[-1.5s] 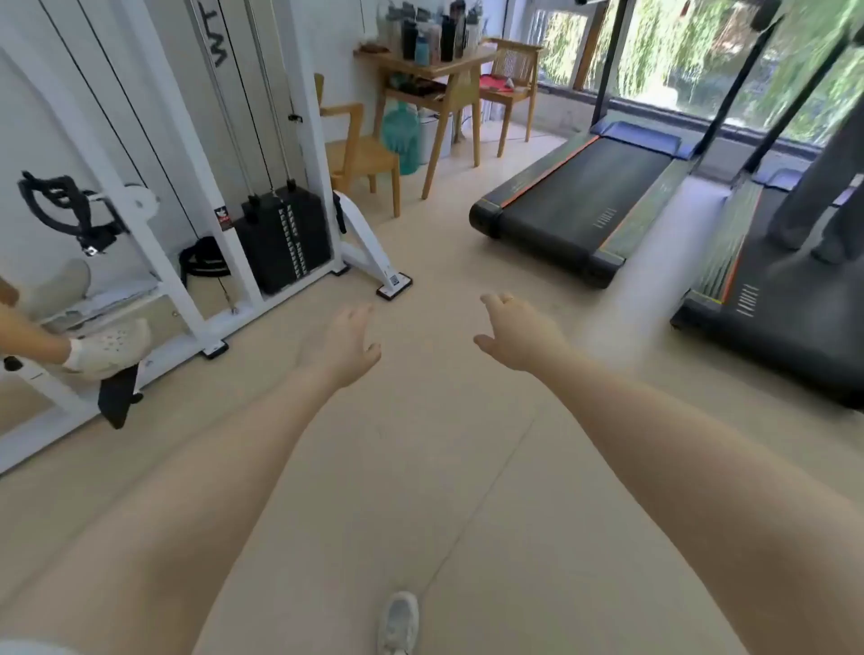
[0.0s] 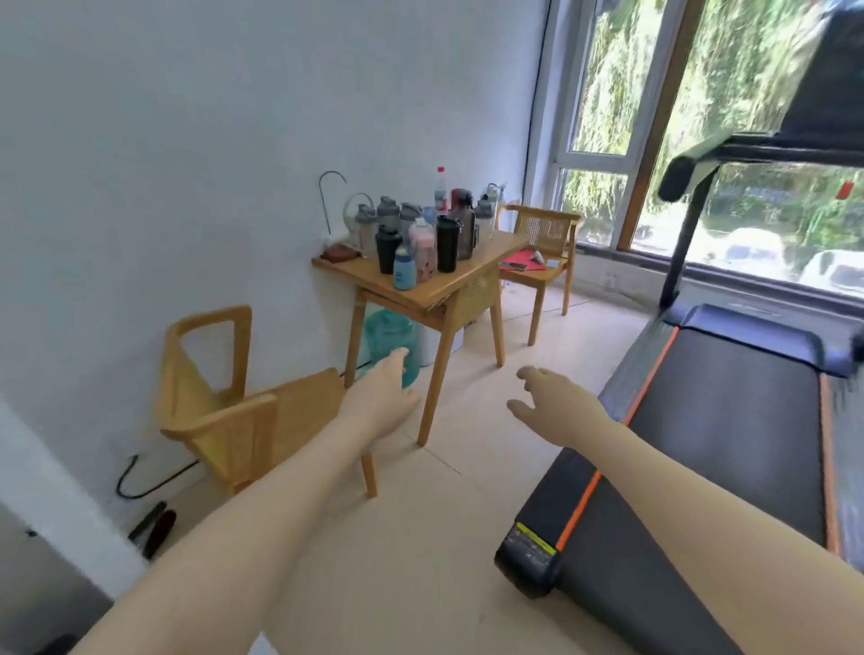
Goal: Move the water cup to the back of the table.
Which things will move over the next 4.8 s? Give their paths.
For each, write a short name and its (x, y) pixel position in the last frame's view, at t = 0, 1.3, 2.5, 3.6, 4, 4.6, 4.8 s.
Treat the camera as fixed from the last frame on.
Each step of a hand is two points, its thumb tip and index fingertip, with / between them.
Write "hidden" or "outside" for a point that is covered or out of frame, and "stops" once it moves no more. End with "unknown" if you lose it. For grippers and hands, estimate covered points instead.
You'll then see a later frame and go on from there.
clear shaker with gray lid: (483, 226) (483, 226) (482, 174) (435, 155) (394, 155) (355, 209) (355, 221)
red thermos: (459, 200) (459, 200) (459, 200) (462, 178) (420, 158) (389, 214) (387, 220)
left hand: (420, 384)/(405, 342) (459, 184)/(457, 174) (474, 180)/(461, 177) (435, 155)/(425, 147) (397, 156)/(376, 146) (364, 215)/(342, 208) (365, 229)/(340, 224)
right hand: (508, 398)/(516, 370) (485, 200)/(487, 195) (483, 170)/(483, 152) (455, 167)/(453, 157) (413, 137)/(408, 129) (386, 204)/(379, 196) (387, 211)/(376, 202)

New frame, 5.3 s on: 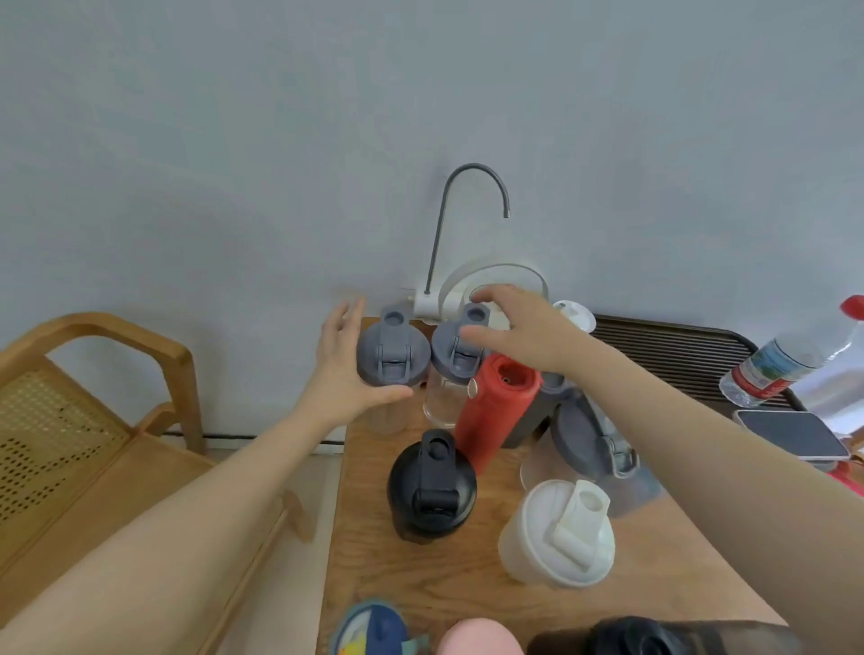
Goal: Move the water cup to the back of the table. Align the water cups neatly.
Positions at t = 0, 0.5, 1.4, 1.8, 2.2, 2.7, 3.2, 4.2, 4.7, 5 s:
clear shaker with gray lid: (391, 370) (393, 358) (391, 344) stops
red thermos: (493, 411) (493, 411) (489, 423) (430, 408) (406, 420) (412, 417) (378, 417) (380, 428) stops
small black shaker: (431, 489) (431, 489) (432, 506) (428, 550) (432, 570) (435, 580) (431, 566) (441, 559) stops
tall black shaker: (621, 637) (621, 637) (621, 637) (621, 637) (621, 637) (621, 637) (621, 637) (621, 637) outside outside
square smoky bottle with strap: (736, 637) (736, 637) (736, 637) (736, 637) (736, 637) (736, 637) (736, 637) (736, 637) (735, 637) outside
left hand: (411, 386)/(357, 294) (409, 379)/(393, 306) (455, 545)/(465, 439) (440, 562)/(451, 462) (411, 500)/(395, 476) (435, 447)/(411, 385) (402, 443)/(378, 384) outside/(848, 618) outside/(674, 611) outside/(665, 605)
right hand: (455, 331)/(466, 295) (457, 366)/(443, 322) (479, 421)/(481, 359) (410, 406)/(413, 348) (390, 420)/(402, 333) (415, 606)/(405, 490) (405, 584)/(411, 495) outside outside/(807, 625) outside

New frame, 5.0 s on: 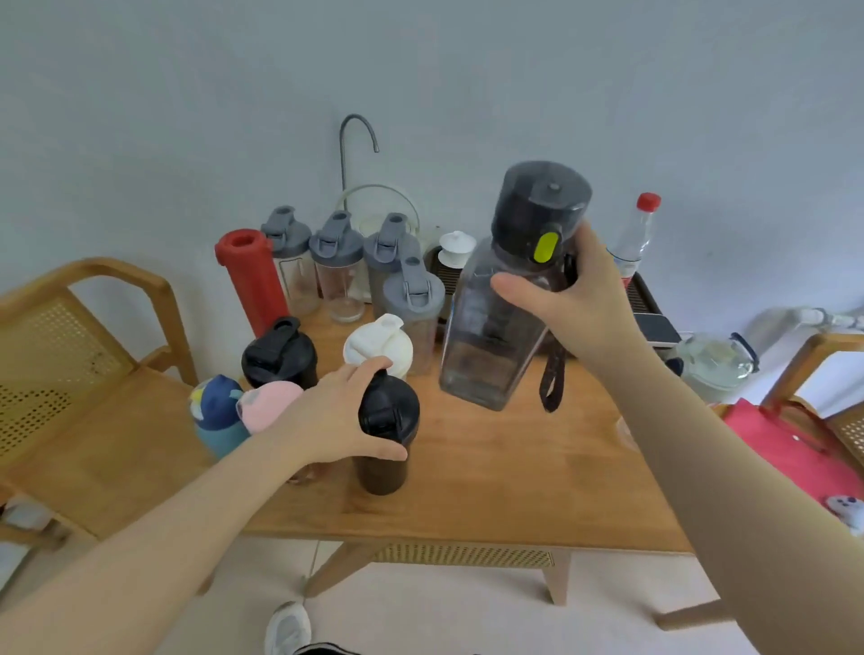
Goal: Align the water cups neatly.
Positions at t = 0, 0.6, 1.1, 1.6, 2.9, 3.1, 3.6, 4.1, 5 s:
clear shaker with gray lid: (339, 267) (339, 267) (339, 267) hidden (336, 229) (350, 246) (350, 244) (346, 242) (339, 240)
frosted shaker with gray lid: (413, 311) (413, 311) (411, 287) (411, 293) (372, 303) (372, 303) (372, 303) (372, 303) (382, 294)
square smoky bottle with strap: (510, 290) (310, 171) (337, 265) (323, 282) (303, 281) stops
left hand: (410, 449)/(391, 352) (315, 184)/(312, 125) (335, 269)/(344, 234) (334, 260)/(330, 195) (338, 218)/(353, 197) (340, 249)/(366, 219) (341, 249)/(355, 225) (359, 232)/(378, 210) (376, 306)/(398, 261)
right hand: (491, 274)/(521, 224) (293, 139)/(295, 93) (371, 273)/(412, 242) (374, 300)/(419, 252) (351, 241)/(401, 213) (365, 255)/(393, 215) (368, 249)/(384, 204) (379, 227)/(401, 197) (463, 329)/(466, 293)

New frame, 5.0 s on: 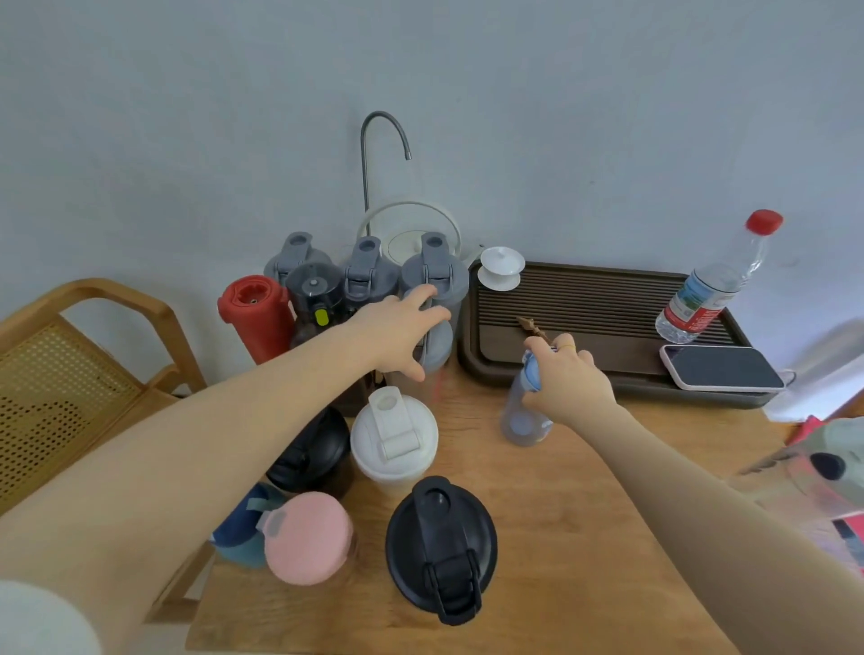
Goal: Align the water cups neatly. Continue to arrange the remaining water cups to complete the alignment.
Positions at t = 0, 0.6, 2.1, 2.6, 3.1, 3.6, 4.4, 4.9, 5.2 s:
tall black shaker: (440, 547) (440, 547) (485, 420) (492, 379) (485, 363) stops
white shaker cup: (394, 440) (389, 446) (545, 497) stops
small light blue bottle: (531, 400) (564, 400) (547, 400) (547, 391) stops
clear straw bottle with white lid: (803, 475) (803, 475) (803, 475) (803, 475) (803, 475) (783, 454) (691, 392) (204, 291) (207, 318)
left hand: (423, 374)/(446, 310) (344, 412)/(357, 363) (482, 435)/(519, 373) (474, 378)/(517, 329) (597, 429)/(607, 376) (804, 518)/(791, 416) (823, 480)/(697, 334) (208, 339)/(84, 224) (180, 356)/(148, 295)
right hand: (529, 393)/(528, 344) (396, 475)/(360, 406) (544, 391)/(537, 342) (530, 384)/(542, 336) (693, 423)/(709, 392) (813, 469)/outside outside (303, 418)/(304, 378) (268, 475)/(284, 403)

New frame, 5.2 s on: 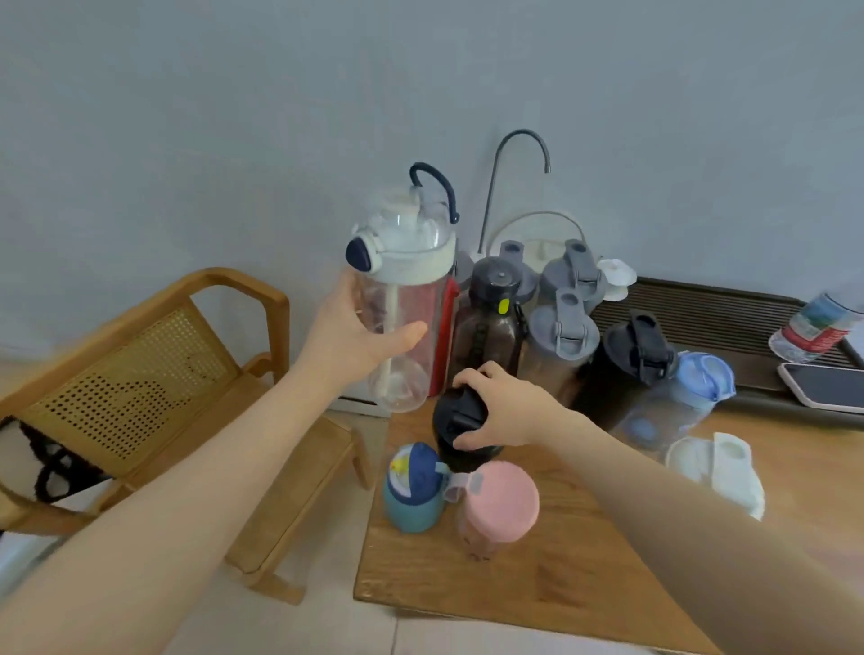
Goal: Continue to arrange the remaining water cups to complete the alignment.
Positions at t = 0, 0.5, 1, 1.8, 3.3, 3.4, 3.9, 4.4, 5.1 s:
small black shaker: (464, 427) (513, 424) (501, 420) (497, 416) stops
white shaker cup: (715, 475) (715, 475) (715, 475) (715, 475) (715, 475) (715, 475) (715, 475) (730, 488) (759, 484)
clear straw bottle with white lid: (404, 300) (437, 388) (435, 384) stops
pink lidded cup: (495, 506) (495, 506) (495, 506) (495, 506) (596, 464) (601, 452) (638, 445) (640, 448) (652, 454)
teal kids bottle with navy lid: (414, 486) (414, 486) (414, 486) (414, 486) (441, 508) (477, 511) (576, 503) (579, 481) (580, 450)
left hand: (422, 326)/(389, 273) (438, 429)/(439, 371) (431, 421)/(453, 319) (446, 408)/(482, 337) (447, 503)/(489, 474) (483, 509)/(525, 477) (586, 505)/(620, 455) (580, 478)/(605, 421) (568, 430)/(584, 394)
right hand: (452, 442)/(452, 382) (514, 428)/(505, 382) (491, 442)/(501, 353) (484, 427)/(484, 352) (588, 469)/(605, 419) (597, 455)/(610, 401) (636, 455)/(652, 396) (708, 505)/(723, 435) (644, 453)/(651, 398)

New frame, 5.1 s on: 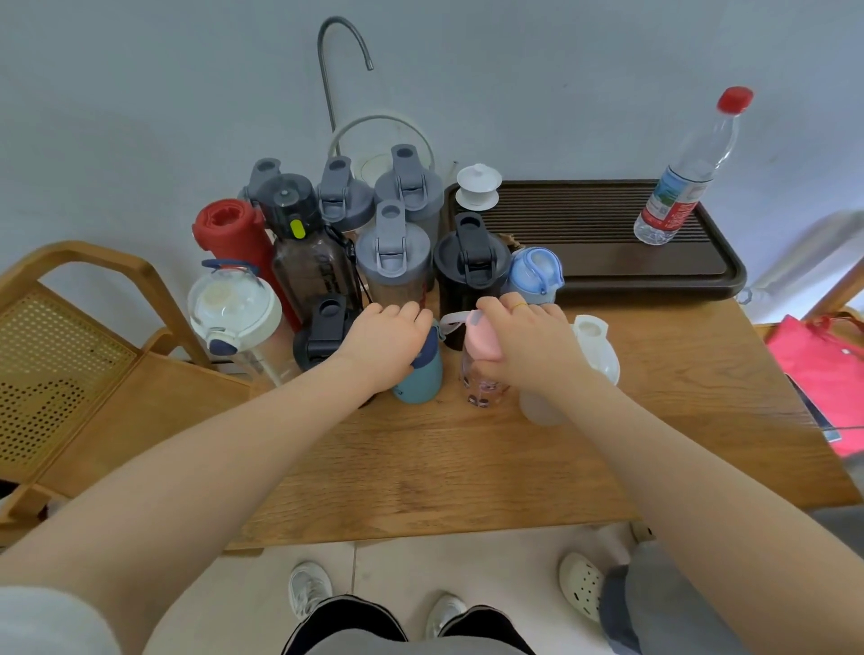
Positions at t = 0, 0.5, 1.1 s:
white shaker cup: (574, 367) (560, 369) (539, 347)
teal kids bottle with navy lid: (419, 367) (423, 378) (429, 391)
left hand: (406, 349)/(421, 310) (472, 379)/(481, 290) (486, 360)/(494, 293)
right hand: (472, 358)/(479, 302) (526, 355)/(586, 277) (519, 368)/(560, 289)

